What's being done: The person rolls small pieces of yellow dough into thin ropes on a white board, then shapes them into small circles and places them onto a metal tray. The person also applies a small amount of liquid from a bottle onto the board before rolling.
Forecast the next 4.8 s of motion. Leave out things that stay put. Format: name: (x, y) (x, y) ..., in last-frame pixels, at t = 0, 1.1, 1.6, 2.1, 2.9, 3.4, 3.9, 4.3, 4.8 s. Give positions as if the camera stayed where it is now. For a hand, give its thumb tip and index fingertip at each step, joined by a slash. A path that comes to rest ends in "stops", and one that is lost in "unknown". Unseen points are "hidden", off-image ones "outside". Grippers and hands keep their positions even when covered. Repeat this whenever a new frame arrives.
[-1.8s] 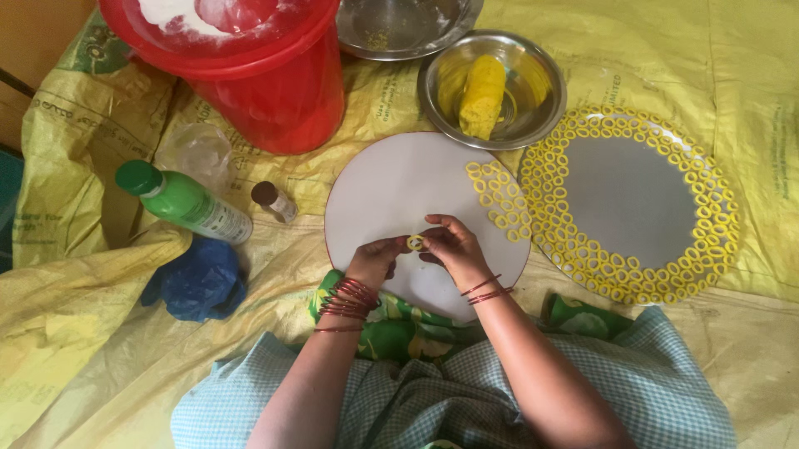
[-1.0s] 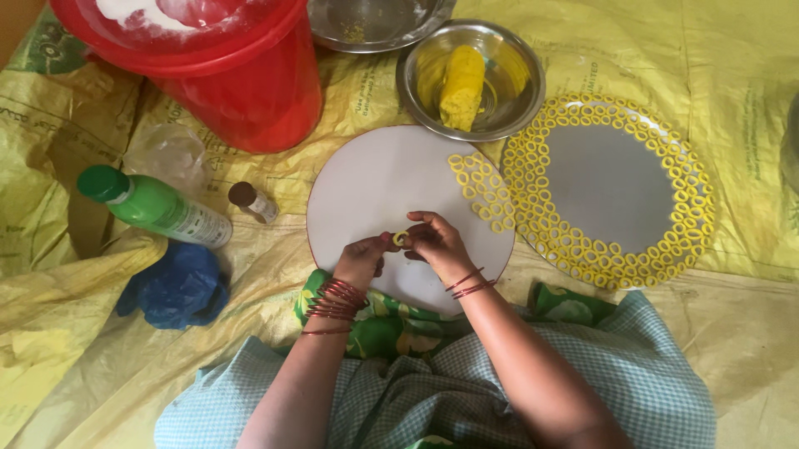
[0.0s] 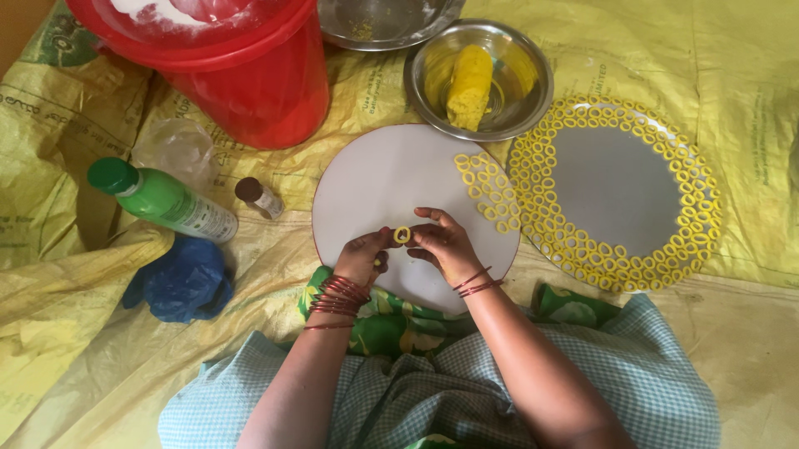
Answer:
small yellow dough ring: (402, 234) (399, 233) (418, 232) (440, 243) (519, 157) (639, 225) (637, 245) hidden hidden
left hand: (384, 232)/(396, 236) (398, 239)/(398, 236) (380, 240)/(395, 239) (353, 283)/(349, 269) (361, 268)/(365, 247) (368, 237)/(375, 233) (365, 219)/(370, 216) (366, 225)/(363, 211) (324, 206)/(334, 205)
right hand: (417, 234)/(416, 214) (417, 234)/(415, 213) (424, 235)/(426, 209) (443, 236)/(453, 224) (527, 157)/(534, 139) (635, 223)/(652, 209) (642, 238)/(643, 234) (639, 230)/(638, 220) (480, 243)/(476, 217)

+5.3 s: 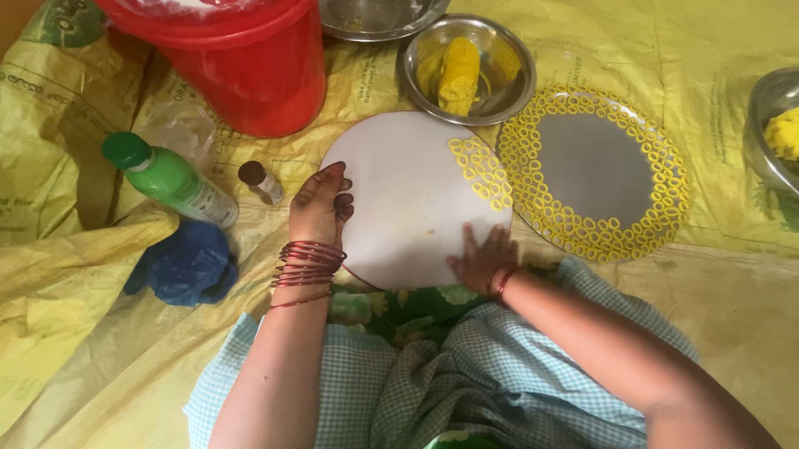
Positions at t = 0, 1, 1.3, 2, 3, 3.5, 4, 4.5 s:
small lump of yellow dough: hidden hidden (325, 174) hidden hidden hidden hidden (207, 145)
left hand: (335, 172)/(342, 169) (340, 169)/(345, 168) (342, 171)/(335, 174) (410, 275)/(398, 278) (420, 331)/(420, 319) (437, 321)/(434, 314) (387, 248)/(385, 240) (211, 152)/(202, 132)
right hand: (446, 260)/(465, 223) (419, 221)/(429, 183) (422, 230)/(441, 198) (414, 238)/(432, 210) (422, 221)/(414, 261) (431, 200)/(396, 210) (433, 216)/(457, 192) (400, 228)/(410, 204)

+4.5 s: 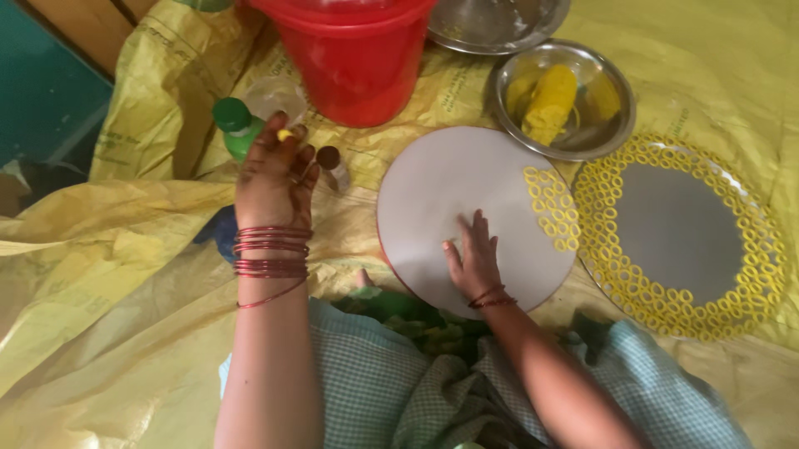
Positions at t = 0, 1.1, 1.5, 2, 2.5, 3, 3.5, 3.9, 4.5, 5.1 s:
small white labelled bottle: (337, 175) (395, 171) (416, 185) (428, 186) (439, 196) (434, 181) (424, 178) (425, 176) (423, 175) (418, 171)
brown bottle cap: (327, 157) (401, 135) (418, 154) (440, 180) (448, 176) (524, 216) (515, 260) (510, 237) (508, 230) (498, 241)
left hand: (285, 141)/(281, 120) (399, 179)/(370, 135) (442, 183)/(416, 162) (461, 199)/(445, 170) (456, 213)/(444, 185) (454, 197)/(434, 177) (447, 186)/(424, 174) (448, 187)/(425, 174) (447, 185)/(425, 172) (443, 180)/(420, 167)
right hand: (446, 247)/(461, 225) (375, 144)/(403, 133) (386, 168)/(433, 150) (421, 201)/(405, 162) (448, 202)/(456, 172) (514, 231)/(508, 197) (505, 272)/(510, 252) (499, 253)/(504, 227) (504, 239)/(503, 217) (499, 252)/(493, 230)

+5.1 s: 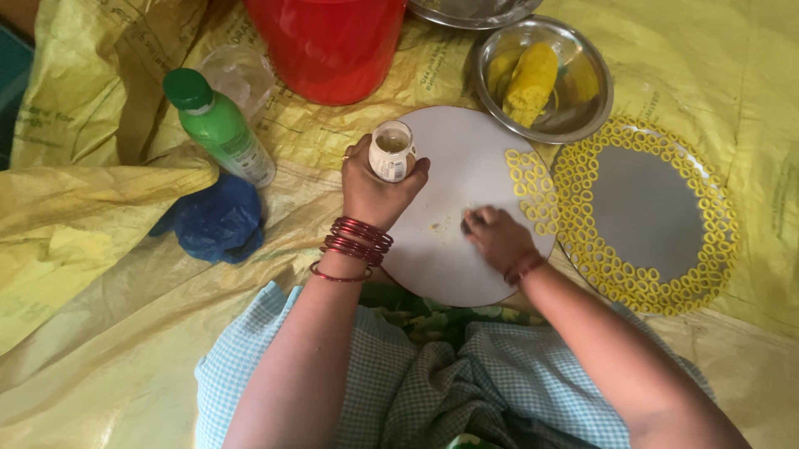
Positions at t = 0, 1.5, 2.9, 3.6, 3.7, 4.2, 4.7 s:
small white labelled bottle: (392, 153) (384, 148) (376, 140) (378, 139) (381, 140) (371, 137) (381, 138)
brown bottle cap: (468, 226) (463, 252) (432, 201) (431, 238) (425, 222) (434, 235) (412, 213)
left hand: (424, 164)/(401, 150) (419, 159)/(393, 148) (416, 151)/(394, 146) (419, 149)/(399, 144) (421, 151)/(399, 142) (409, 149)/(382, 138) (417, 151)/(390, 142)
right hand: (471, 237)/(465, 215) (465, 261)/(459, 241) (437, 214)/(432, 189) (435, 246)/(429, 226) (430, 231)/(424, 209) (436, 243)/(430, 223) (416, 223)/(410, 202)

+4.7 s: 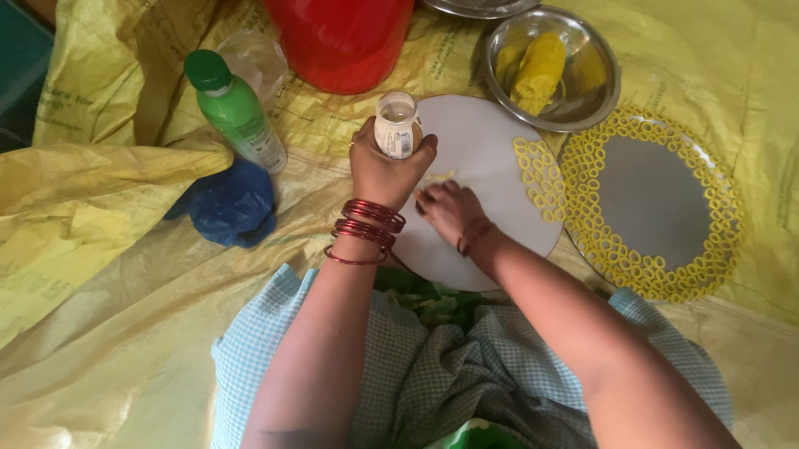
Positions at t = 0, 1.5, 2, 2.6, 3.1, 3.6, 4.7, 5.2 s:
brown bottle cap: (422, 206) (461, 240) (453, 181) (469, 223) (469, 195) (474, 202) (480, 189) (478, 225)
right hand: (425, 215)/(420, 195) (465, 248)/(460, 227) (459, 188)/(456, 172) (473, 233)/(471, 212) (475, 206)/(469, 184) (479, 212)/(475, 189) (483, 196)/(481, 177) (480, 234)/(479, 217)

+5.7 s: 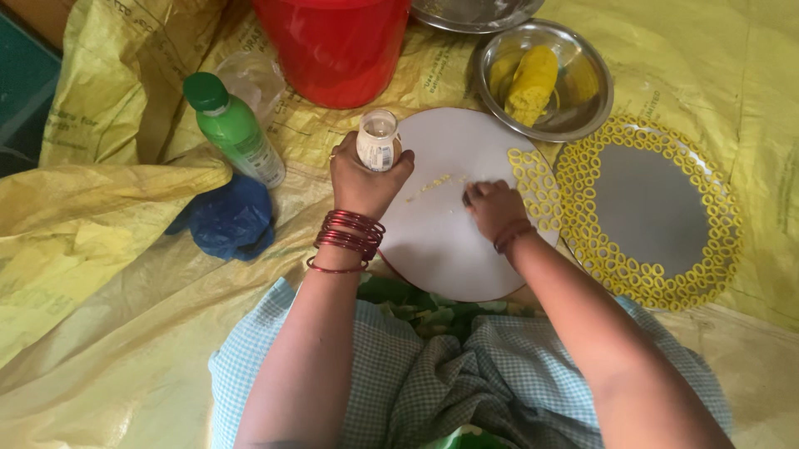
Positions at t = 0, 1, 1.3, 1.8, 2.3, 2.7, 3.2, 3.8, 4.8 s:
brown bottle cap: (467, 198) (459, 209) (457, 236) (441, 179) (446, 247) (425, 186) (433, 252) (414, 192) hidden
right hand: (470, 207)/(469, 187) (460, 221)/(459, 200) (460, 250)/(457, 226) (444, 190)/(445, 175) (448, 261)/(445, 237) (426, 194)/(429, 182) (435, 259)/(433, 239) (414, 202)/(416, 185) (398, 207)/(399, 200)

